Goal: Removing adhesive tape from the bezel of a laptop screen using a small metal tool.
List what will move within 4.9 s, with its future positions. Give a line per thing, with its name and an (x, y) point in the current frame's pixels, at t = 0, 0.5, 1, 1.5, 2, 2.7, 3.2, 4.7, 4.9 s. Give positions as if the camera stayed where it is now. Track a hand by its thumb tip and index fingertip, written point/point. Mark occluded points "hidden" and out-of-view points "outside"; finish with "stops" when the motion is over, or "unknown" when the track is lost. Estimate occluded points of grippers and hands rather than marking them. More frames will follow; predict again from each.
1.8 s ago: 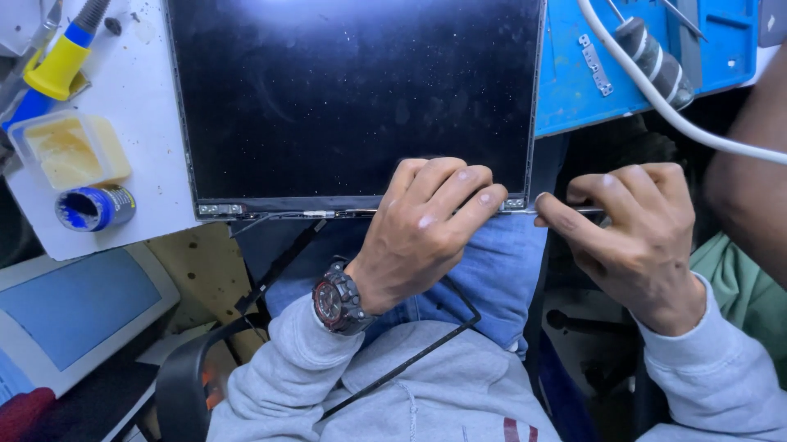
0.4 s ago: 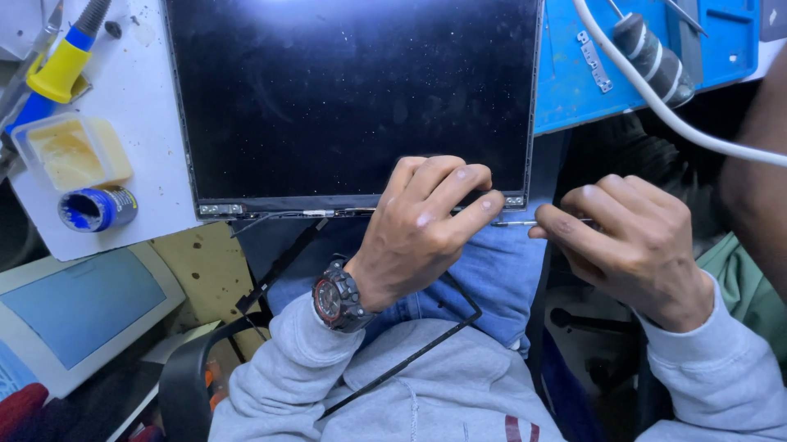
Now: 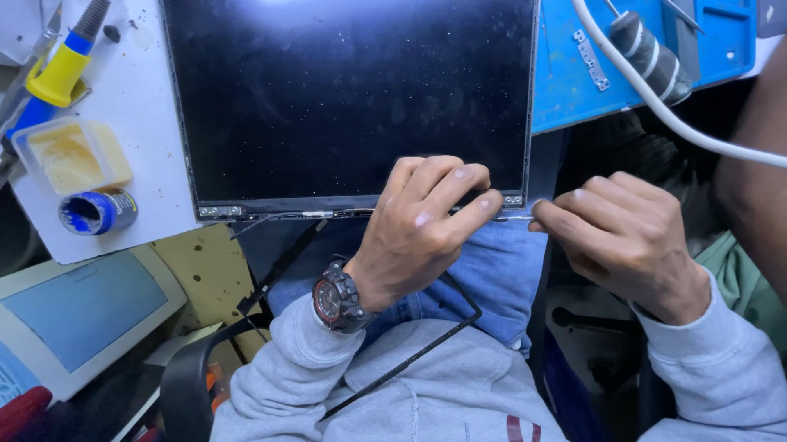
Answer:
small metal tool: (526, 217) (537, 254) (535, 229) (534, 213) (533, 260) (531, 216) (528, 213) (535, 218) (541, 216)
thin black stretchy adhesive tape strip: (499, 214) (507, 231) (506, 215) (505, 208) (504, 234) (502, 213) hidden (507, 212) (506, 208)
right hand: (534, 217)/(544, 216) (533, 245)/(554, 245) (535, 235)/(538, 212) (538, 225)/(538, 198) (539, 274)/(544, 255) (555, 202)/(538, 201) (552, 200)/(541, 208) (551, 215)/(543, 205) (550, 214)/(551, 208)

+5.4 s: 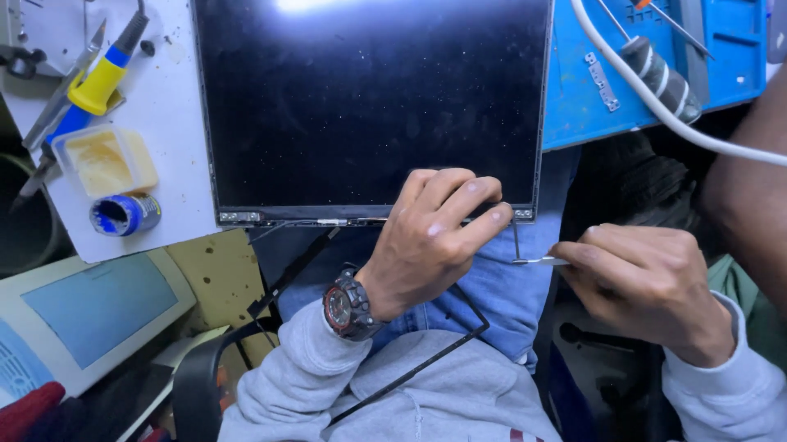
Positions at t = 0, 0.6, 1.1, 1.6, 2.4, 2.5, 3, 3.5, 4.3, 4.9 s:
small metal tool: (550, 260) (549, 229) (547, 225) (542, 248) (539, 223) (540, 218) (547, 242) (549, 231) (558, 217) (550, 252)
thin black stretchy adhesive tape strip: (515, 239) (516, 222) (517, 219) (513, 232) (513, 222) (515, 219) (523, 235) (524, 228) (521, 234) (518, 238)
left hand: (492, 205)/(502, 211) (487, 202)/(502, 211) (488, 203)/(501, 212) (485, 203)/(503, 210) (485, 200)/(507, 210) (488, 199)/(508, 209) (490, 200)/(509, 210) (556, 256)/(530, 222) (533, 220)/(512, 211) (473, 204)/(495, 207)
right hand: (564, 251)/(557, 253) (554, 224)/(561, 224) (553, 221)/(555, 217) (553, 244)/(560, 250) (545, 225)/(554, 214) (540, 226)/(553, 209) (556, 246)/(564, 238) (549, 236)/(566, 223) (571, 209)/(580, 209) (567, 258)/(564, 245)

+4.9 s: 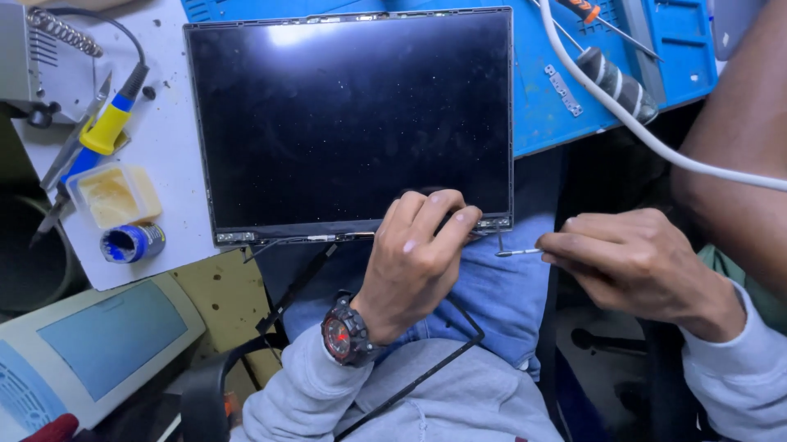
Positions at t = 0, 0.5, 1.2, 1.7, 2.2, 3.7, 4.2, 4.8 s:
small metal tool: (531, 252) (522, 223) (516, 244) (516, 243) (518, 221) (509, 269) (528, 250) (521, 268)
thin black stretchy adhesive tape strip: (500, 241) (491, 224) (489, 236) (488, 233) hidden (484, 249) (493, 236) (492, 248)
left hand: (451, 211)/(472, 212) (459, 214)/(464, 220) (454, 212)/(455, 233) (456, 216)/(456, 235) (478, 218)/(507, 185) (446, 221)/(447, 228) (452, 222)/(453, 226) (453, 218)/(452, 226)
right hand: (548, 256)/(543, 245) (565, 217)/(536, 222) (547, 243)/(528, 240) (523, 248)/(534, 242) (544, 214)/(529, 216) (512, 277)/(519, 265) (526, 248)/(535, 238) (528, 269)/(533, 265)

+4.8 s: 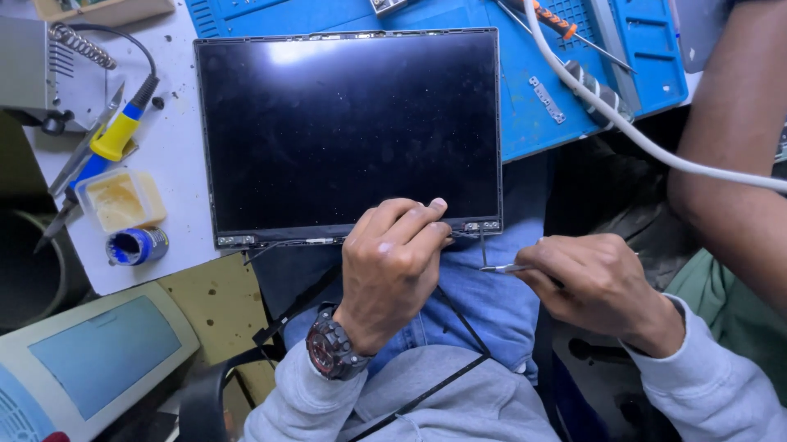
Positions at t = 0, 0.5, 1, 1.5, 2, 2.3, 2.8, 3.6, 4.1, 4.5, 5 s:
small metal tool: (512, 268) (503, 240) (502, 229) (513, 276) (507, 255) (503, 246) (505, 236) (512, 253) (497, 264) (498, 253) (497, 244)
thin black stretchy adhesive tape strip: (483, 249) (480, 234) (478, 227) (489, 253) (485, 242) (484, 238) (483, 233) (484, 240) (478, 247) (477, 241) (476, 237)
right hand: (517, 268)/(523, 264) (502, 245)/(509, 228) (509, 234)/(509, 221) (523, 279)/(530, 271) (522, 250)/(515, 249) (517, 244)/(514, 235) (517, 233)/(519, 230) (507, 258)/(522, 249) (518, 259)/(510, 258) (511, 257)/(507, 242) (505, 243)/(506, 233)

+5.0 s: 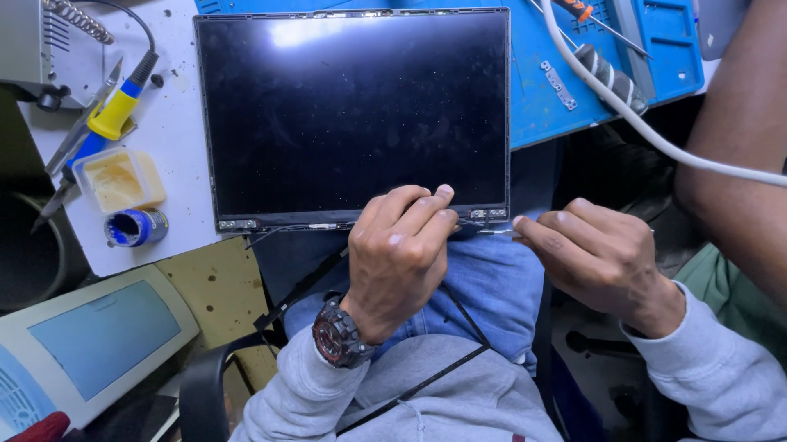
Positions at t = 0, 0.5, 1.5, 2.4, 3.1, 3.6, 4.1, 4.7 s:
small metal tool: (507, 232) (511, 222) (512, 260) (511, 229) (516, 213) (521, 263) (520, 240) (521, 228)
thin black stretchy adhesive tape strip: (486, 225) (488, 218) (490, 238) (488, 223) (489, 213) (495, 240) (495, 228) (493, 218)
right hand: (515, 232)/(517, 221) (517, 235)/(517, 211) (529, 261)/(523, 256) (526, 228)/(525, 223) (522, 216)/(524, 201) (539, 260)/(533, 259) (525, 245)/(527, 229) (532, 230)/(535, 228)

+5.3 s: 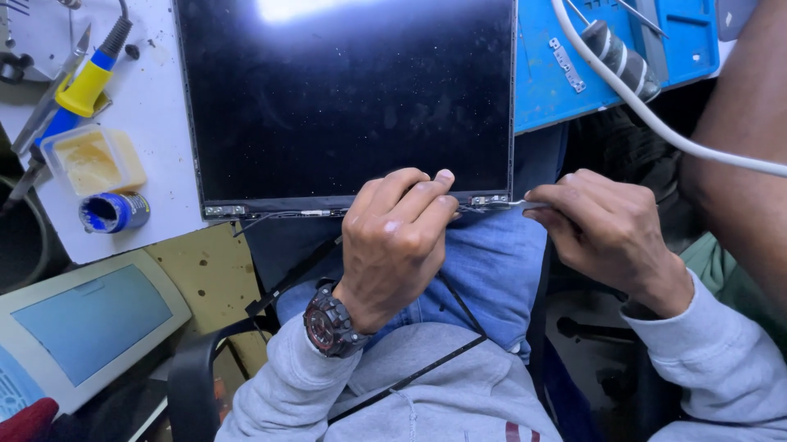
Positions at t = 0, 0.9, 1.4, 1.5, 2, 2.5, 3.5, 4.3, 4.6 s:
small metal tool: (520, 203) (508, 243) (515, 228) (512, 227) (514, 213) (514, 202) (520, 253) (517, 221) (517, 215)
thin black stretchy adhesive tape strip: (492, 204) (488, 225) (490, 216) (488, 216) (489, 208) (486, 203) (495, 228) (494, 212) (492, 208)
right hand: (532, 203)/(534, 198) (527, 242)/(516, 241) (523, 224)/(526, 219) (525, 223)/(522, 220) (524, 219)/(524, 208) (546, 188)/(522, 193) (529, 255)/(532, 254) (526, 218)/(534, 220) (516, 227)/(521, 200)

